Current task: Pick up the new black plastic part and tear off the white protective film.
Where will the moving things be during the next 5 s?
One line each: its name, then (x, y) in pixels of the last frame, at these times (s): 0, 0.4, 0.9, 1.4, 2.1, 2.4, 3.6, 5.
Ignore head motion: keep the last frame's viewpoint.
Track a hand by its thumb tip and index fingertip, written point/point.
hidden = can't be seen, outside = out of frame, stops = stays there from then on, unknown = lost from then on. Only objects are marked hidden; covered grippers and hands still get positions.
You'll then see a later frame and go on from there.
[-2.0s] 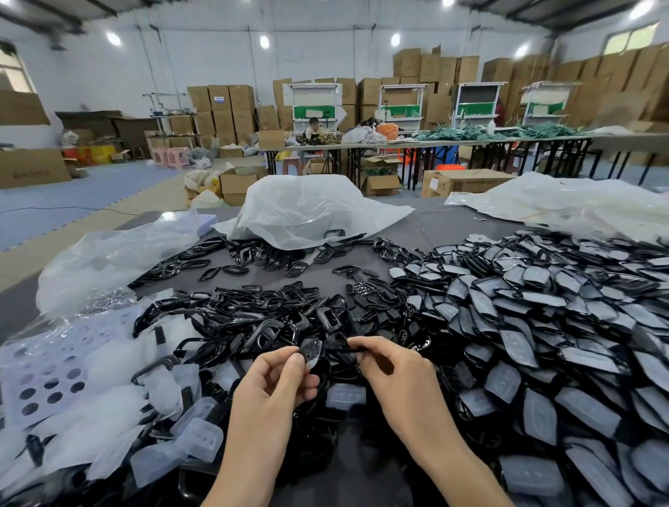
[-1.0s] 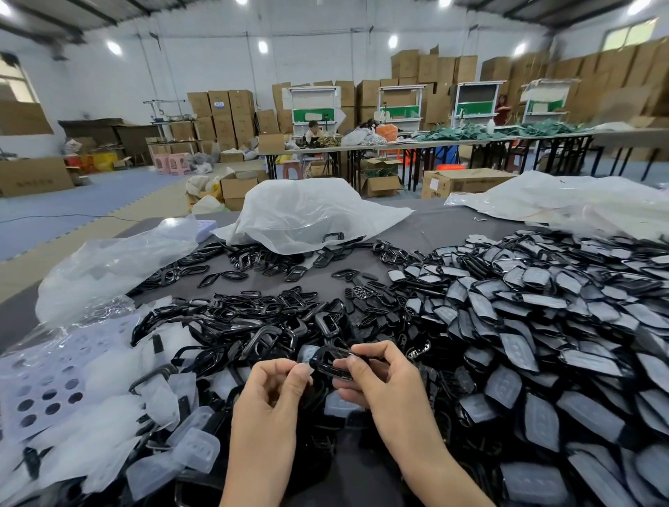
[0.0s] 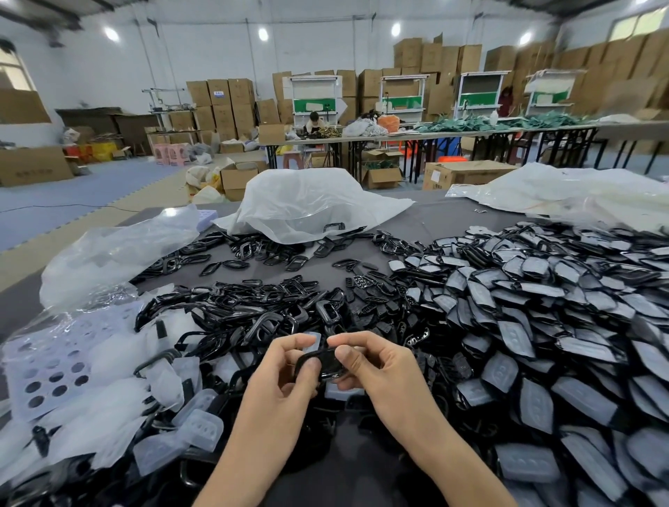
black key fob shell: (322, 362) (331, 368) (381, 346) (382, 343) (357, 346) (364, 345) (356, 351) (386, 333)
key fob shell with translucent cover: (343, 390) (343, 390) (343, 390) (355, 391) (344, 372) (345, 377) (332, 378) (354, 385)
left hand: (314, 361)/(318, 346) (325, 368)/(325, 352) (350, 399)/(346, 376) (343, 404)/(344, 378) (331, 369)/(340, 363) (334, 374)/(343, 363) (316, 369)/(332, 358) (337, 374)/(344, 387)
right hand: (335, 346)/(327, 339) (341, 363)/(334, 349) (376, 340)/(375, 337) (380, 337)/(381, 333) (359, 345)/(360, 338) (364, 342)/(363, 336) (359, 350)/(356, 343) (385, 333)/(383, 328)

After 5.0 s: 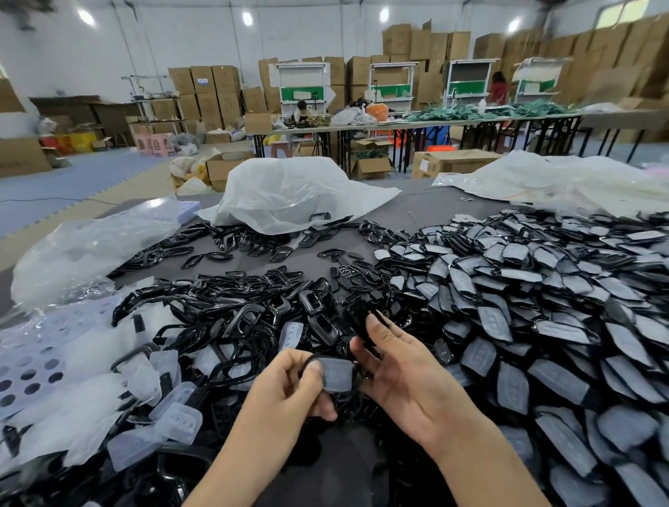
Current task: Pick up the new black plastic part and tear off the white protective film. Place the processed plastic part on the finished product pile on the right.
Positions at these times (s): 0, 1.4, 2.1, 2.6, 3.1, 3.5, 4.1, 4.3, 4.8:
black key fob shell: (364, 322) (357, 321) (345, 330) (352, 339) (480, 296) (408, 305) (350, 331) (337, 333) (333, 346)
key fob shell with translucent cover: (332, 374) (321, 371) (313, 365) (338, 365) hidden hidden hidden hidden hidden
translucent white film cover: (291, 335) (291, 335) (291, 335) (291, 335) (291, 335) (295, 339) (302, 348) (308, 353) (330, 372)
left hand: (317, 364)/(323, 376) (304, 362)/(307, 354) (297, 354)/(307, 349) (325, 362)/(334, 361) (425, 231)/(422, 242) (303, 342)/(296, 320) (303, 348)/(310, 345) (308, 357)/(311, 347) (313, 366)/(321, 358)
right hand: (363, 322)/(361, 316) (357, 323)/(357, 318) (346, 329)/(341, 322) (344, 333)/(348, 325) (486, 292)/(491, 292) (406, 302)/(412, 303) (349, 330)/(353, 327) (339, 334)/(340, 330) (326, 346)/(333, 338)

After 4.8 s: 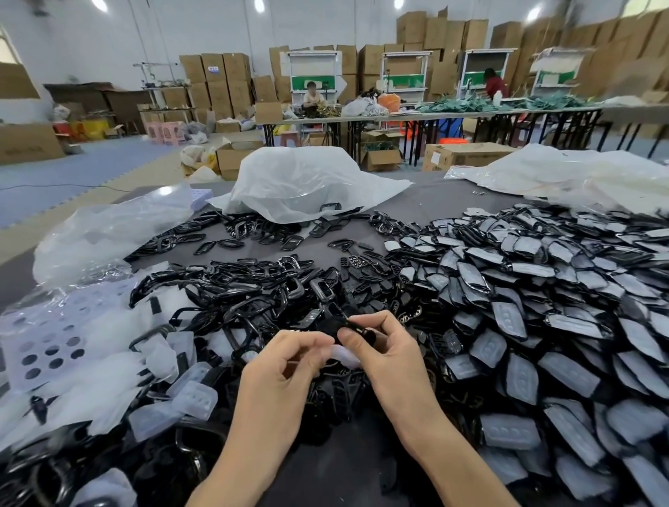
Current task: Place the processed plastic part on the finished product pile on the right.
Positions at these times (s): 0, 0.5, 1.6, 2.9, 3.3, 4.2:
black key fob shell: (346, 331) (327, 345) (331, 339) (342, 347) (337, 344) (332, 341)
translucent white film cover: (343, 355) (321, 343) (326, 338) (342, 345) (335, 343) (329, 340)
left hand: (326, 349)/(335, 341) (308, 337)/(304, 336) (314, 340)/(317, 328) (321, 347)/(332, 341) (316, 345)/(329, 339) (310, 343)/(322, 342)
right hand: (339, 331)/(346, 323) (332, 330)/(325, 332) (335, 334)/(333, 326) (331, 345)/(327, 335) (332, 339)/(332, 327) (333, 332)/(329, 325)

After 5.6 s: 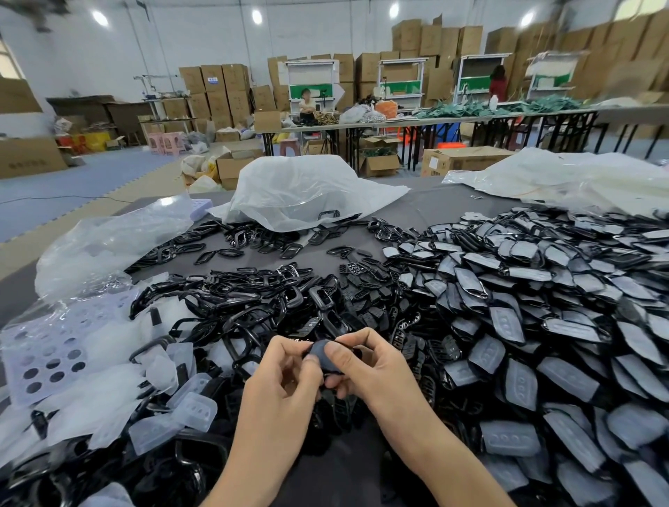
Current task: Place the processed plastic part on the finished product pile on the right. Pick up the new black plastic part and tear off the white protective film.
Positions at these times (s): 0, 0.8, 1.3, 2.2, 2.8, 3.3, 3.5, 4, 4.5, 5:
black key fob shell: (330, 356) (506, 263) hidden hidden hidden hidden hidden hidden hidden hidden
black key fob shell: hidden hidden hidden (303, 354) (324, 344) (328, 340) (326, 335) (316, 340) (315, 337) (304, 340)
small black button insert: hidden hidden hidden hidden hidden hidden (244, 353) (259, 342) (257, 331) (286, 344)
left hand: (315, 358)/(318, 362) (293, 376)/(304, 357) (204, 442)/(181, 428) (216, 389)/(209, 369) (236, 366)/(242, 359) (256, 364)/(258, 357) (253, 345)/(254, 344) (264, 340)/(276, 334) (248, 330)/(273, 331) (286, 351)/(292, 346)
right hand: (326, 347)/(332, 348) (479, 242)/(514, 234) (264, 402)/(275, 347) (310, 364)/(300, 356) (337, 336)/(320, 334) (336, 341)/(327, 331) (333, 339)/(335, 321) (337, 340)/(326, 325) (335, 338)/(332, 328) (323, 341)/(316, 328)

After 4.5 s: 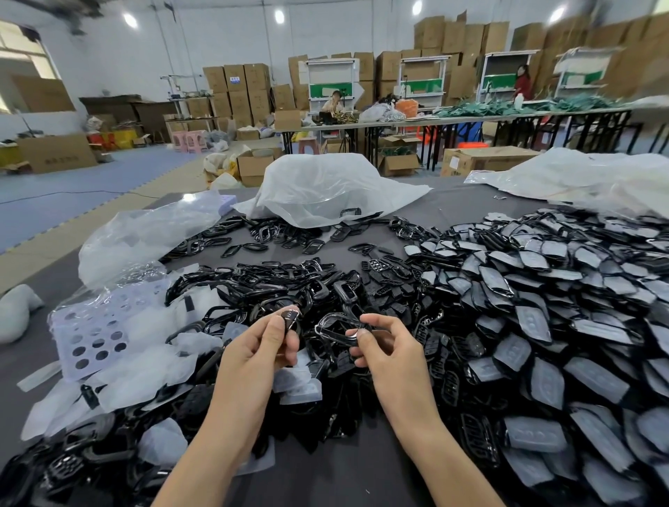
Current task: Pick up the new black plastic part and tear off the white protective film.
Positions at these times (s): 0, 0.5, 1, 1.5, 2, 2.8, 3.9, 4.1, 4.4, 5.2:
black key fob shell: (341, 328) (332, 329) (319, 340) (334, 339) (321, 335) (320, 348) (362, 328) (359, 326) stops
small black button insert: (289, 319) (315, 332) (324, 340) (334, 339) (324, 334) (323, 348) hidden hidden hidden hidden
translucent white film cover: (294, 374) (294, 374) (294, 374) (294, 374) (294, 374) (294, 374) (306, 379) (296, 352) (295, 345) (347, 358)
left hand: (280, 317)/(303, 320) (315, 339)/(321, 334) (318, 337)/(317, 323) (328, 346)/(331, 335) (313, 331)/(313, 328) (313, 351)/(323, 330) (310, 371)/(310, 375) (292, 344)/(302, 348) (294, 339)/(297, 340) (333, 361)/(351, 357)
right hand: (360, 330)/(358, 320) (349, 332)/(344, 318) (338, 333)/(333, 314) (343, 332)/(330, 324) (340, 332)/(331, 327) (339, 334)/(324, 323) (364, 322)/(366, 319) (360, 322)/(363, 317) (353, 324)/(356, 319) (361, 327)/(363, 314)

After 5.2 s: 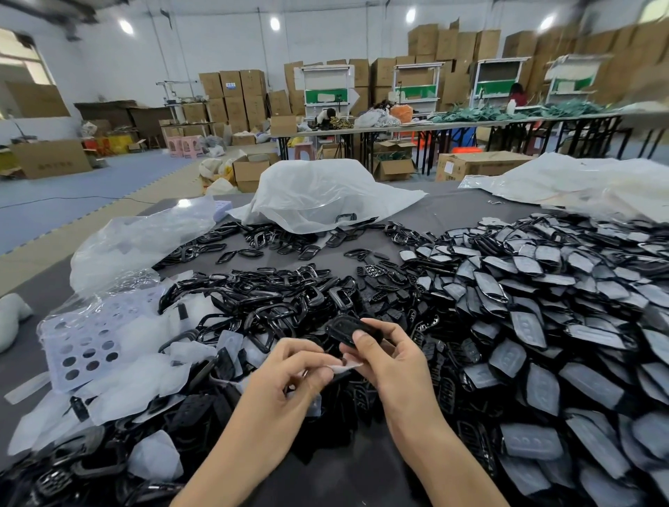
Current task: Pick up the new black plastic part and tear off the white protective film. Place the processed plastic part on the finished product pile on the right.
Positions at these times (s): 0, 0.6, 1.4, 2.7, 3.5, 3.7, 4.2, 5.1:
black key fob shell: (353, 331) (328, 348) (324, 351) (332, 349) (336, 358) (339, 360) (354, 357) (318, 356)
translucent white film cover: (341, 367) (313, 352) (319, 352) (327, 349) (330, 357) (333, 358) (352, 354) (316, 353)
left hand: (328, 369)/(346, 365) (303, 345)/(301, 348) (313, 352)/(317, 350) (315, 355)/(327, 351) (317, 361)/(331, 349) (318, 363)/(336, 350) (333, 382)/(354, 363) (299, 346)/(313, 347)
right hand: (356, 334)/(358, 321) (322, 348)/(321, 339) (324, 351)/(324, 342) (336, 342)/(325, 336) (321, 352)/(323, 345) (320, 355)/(325, 349) (343, 341)/(365, 351) (320, 357)/(314, 339)

